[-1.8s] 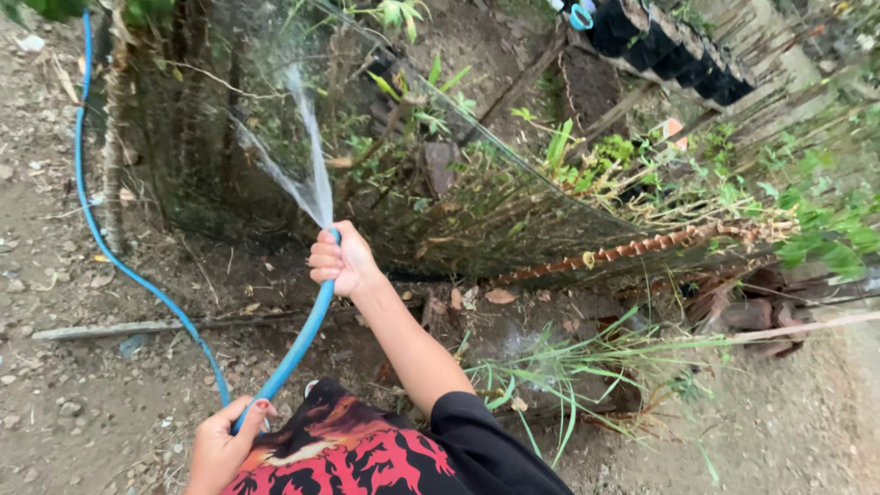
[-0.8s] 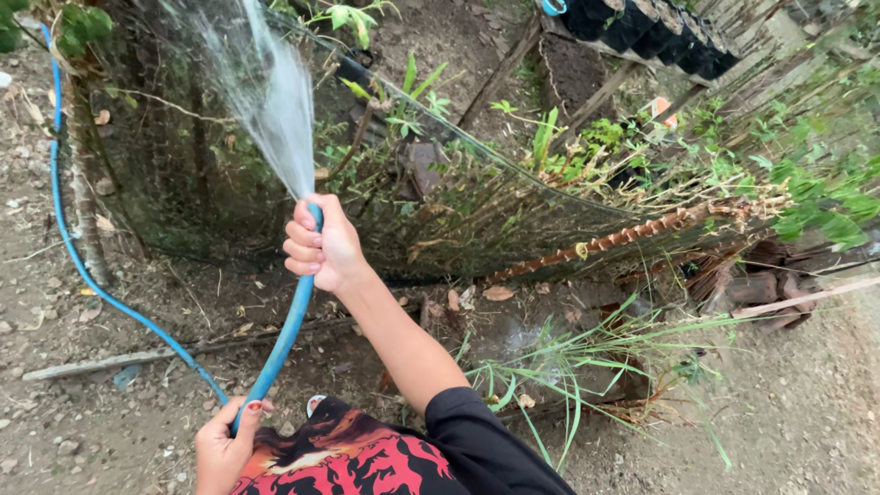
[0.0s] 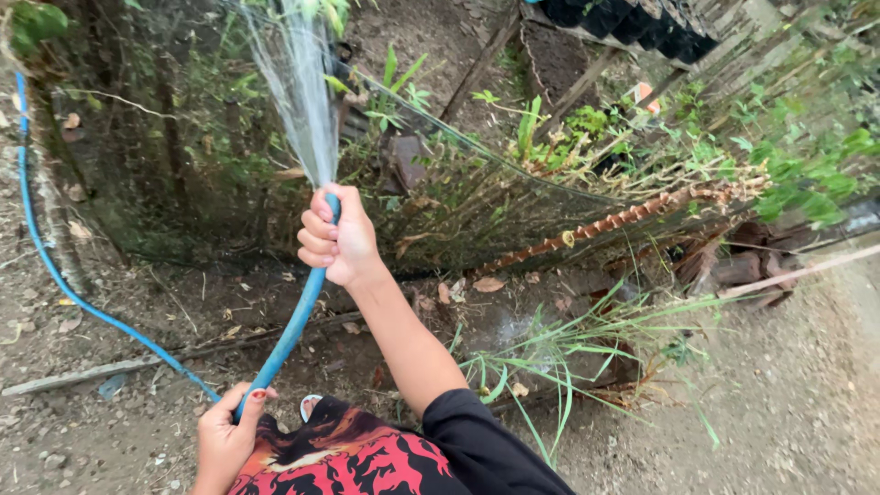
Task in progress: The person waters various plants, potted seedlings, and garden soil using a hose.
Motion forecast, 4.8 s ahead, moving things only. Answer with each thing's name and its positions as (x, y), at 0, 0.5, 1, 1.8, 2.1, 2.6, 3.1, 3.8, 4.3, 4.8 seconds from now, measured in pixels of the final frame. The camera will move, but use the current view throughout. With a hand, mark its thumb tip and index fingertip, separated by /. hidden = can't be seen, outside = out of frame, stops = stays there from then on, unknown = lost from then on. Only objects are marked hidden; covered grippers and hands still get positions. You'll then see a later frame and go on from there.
blue garden hose: (293, 331) (295, 334) (309, 333) (331, 338) (362, 350) (383, 350) (381, 346) (389, 346) (389, 317) (414, 267)
left hand: (259, 393)/(269, 395) (269, 403)/(282, 410) (267, 393)/(276, 399) (281, 396)/(290, 402) (306, 386)/(308, 390) (329, 379)/(331, 385) (326, 378)/(331, 386) (332, 378)/(337, 384) (331, 353)/(340, 363) (353, 306)/(358, 317)
right hand: (329, 183)/(332, 217) (299, 200)/(308, 223) (357, 226)/(358, 240) (388, 238)/(388, 256) (452, 275)/(448, 292) (487, 278)/(480, 296) (486, 272)/(478, 291) (497, 275)/(486, 292) (505, 245)/(489, 262) (529, 193)/(514, 210)

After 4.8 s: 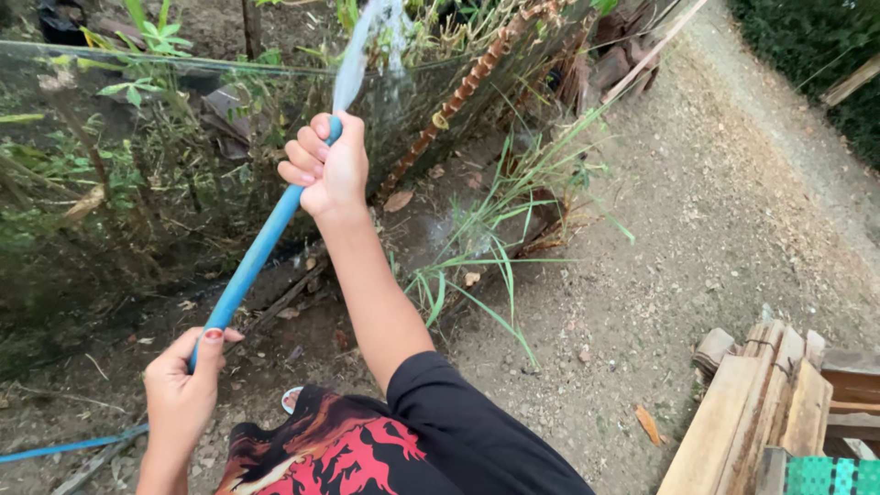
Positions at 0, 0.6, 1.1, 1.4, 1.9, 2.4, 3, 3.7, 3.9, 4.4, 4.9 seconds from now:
right hand: (338, 108)/(329, 137) (322, 105)/(318, 132) (330, 113)/(327, 138) (337, 116)/(332, 141) (339, 121)/(335, 146) stops

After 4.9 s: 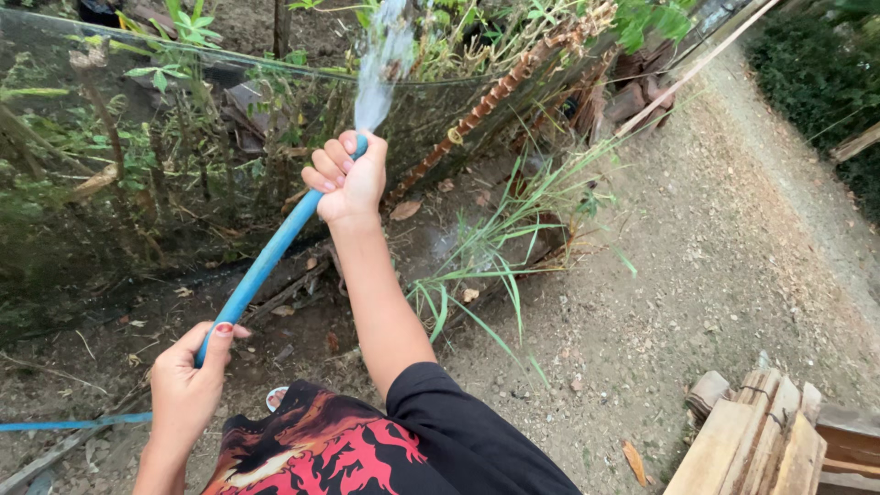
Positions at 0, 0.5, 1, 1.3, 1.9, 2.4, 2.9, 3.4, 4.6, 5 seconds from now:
blue garden hose: (270, 256) (272, 259) (272, 259) (271, 259) (268, 259) (265, 261) (269, 260) (262, 270) (257, 287) (250, 295)
left hand: (225, 326)/(241, 332) (227, 328)/(245, 334) (227, 330)/(243, 336) (226, 329)/(244, 335) (224, 329)/(242, 335) (222, 331)/(240, 337) (227, 329)/(245, 335) (223, 342)/(240, 349) (221, 362)/(237, 369) (217, 372)/(235, 380)
right hand: (360, 129)/(355, 152) (362, 137)/(359, 158) (360, 140)/(357, 160) (358, 141)/(355, 160) (353, 139)/(350, 160) (353, 140)/(350, 160) (358, 136)/(353, 159) (331, 153)/(334, 169) (311, 173)/(310, 189) (292, 181)/(295, 195)

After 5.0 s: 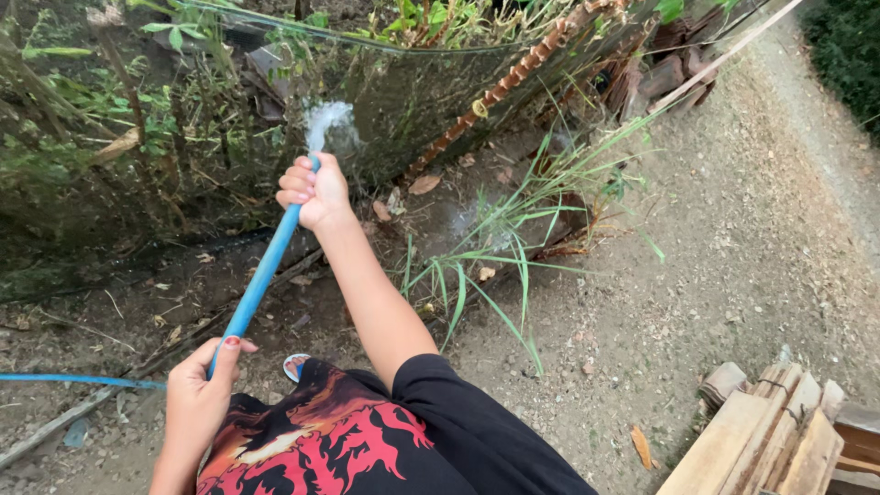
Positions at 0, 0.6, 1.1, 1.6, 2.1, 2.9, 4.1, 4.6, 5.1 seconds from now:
blue garden hose: (267, 268) (258, 274) (278, 283) (283, 283) (234, 278) (215, 273) (174, 274) (156, 273) (105, 279)
left hand: (233, 343)/(251, 351) (232, 356)/(252, 365) (252, 350)/(265, 358) (256, 350)/(269, 361) (216, 359)/(236, 365) (201, 360)/(225, 365) (180, 361)/(207, 361) (182, 349)/(206, 347) (132, 354)/(154, 347)
right hand: (310, 152)/(313, 167) (270, 153)/(279, 169) (295, 163)/(307, 176) (301, 163)/(310, 177) (213, 142)/(221, 159) (169, 129)/(179, 147) (85, 130)/(101, 149) (21, 144)/(50, 156) outside

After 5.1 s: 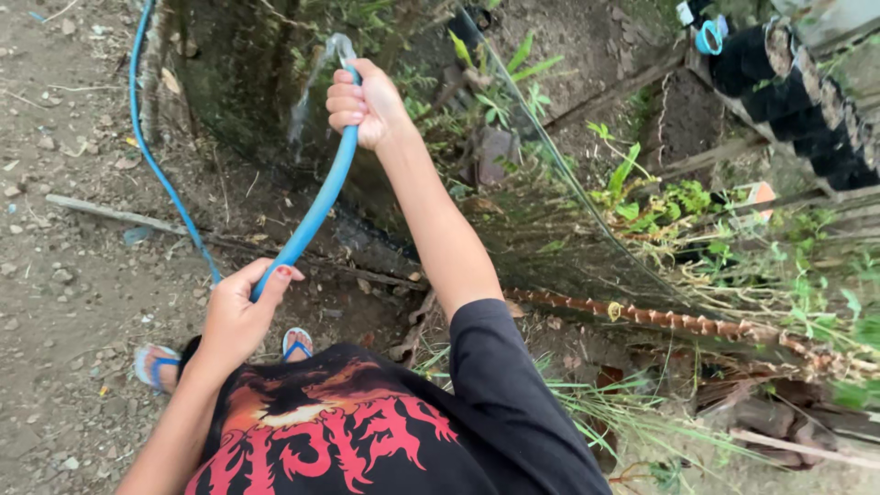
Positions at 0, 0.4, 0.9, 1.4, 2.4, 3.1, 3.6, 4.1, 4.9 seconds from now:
blue garden hose: (319, 210) (191, 147) outside outside outside outside outside outside outside
left hand: (286, 274)/(296, 280) (109, 215)/(134, 222) outside outside outside outside outside outside outside
right hand: (347, 59)/(354, 80) outside/(271, 20) outside outside outside outside outside outside outside

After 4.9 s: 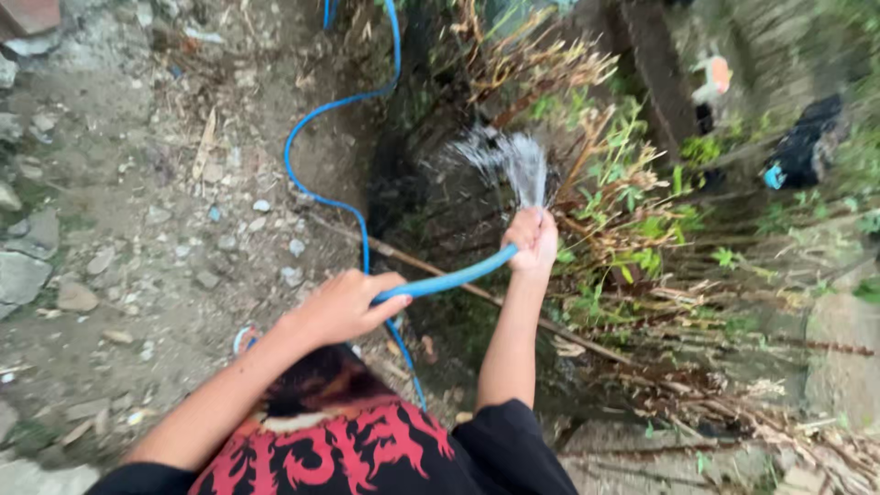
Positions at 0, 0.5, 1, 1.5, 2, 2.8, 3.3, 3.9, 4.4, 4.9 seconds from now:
blue garden hose: (445, 282) (393, 186) (347, 14) outside outside outside outside outside outside outside
left hand: (404, 303)/(401, 297) (336, 187)/(338, 189) outside outside outside outside outside outside outside outside
right hand: (540, 208)/(541, 224) (489, 120)/(488, 134) outside/(444, 3) outside outside outside outside outside outside outside

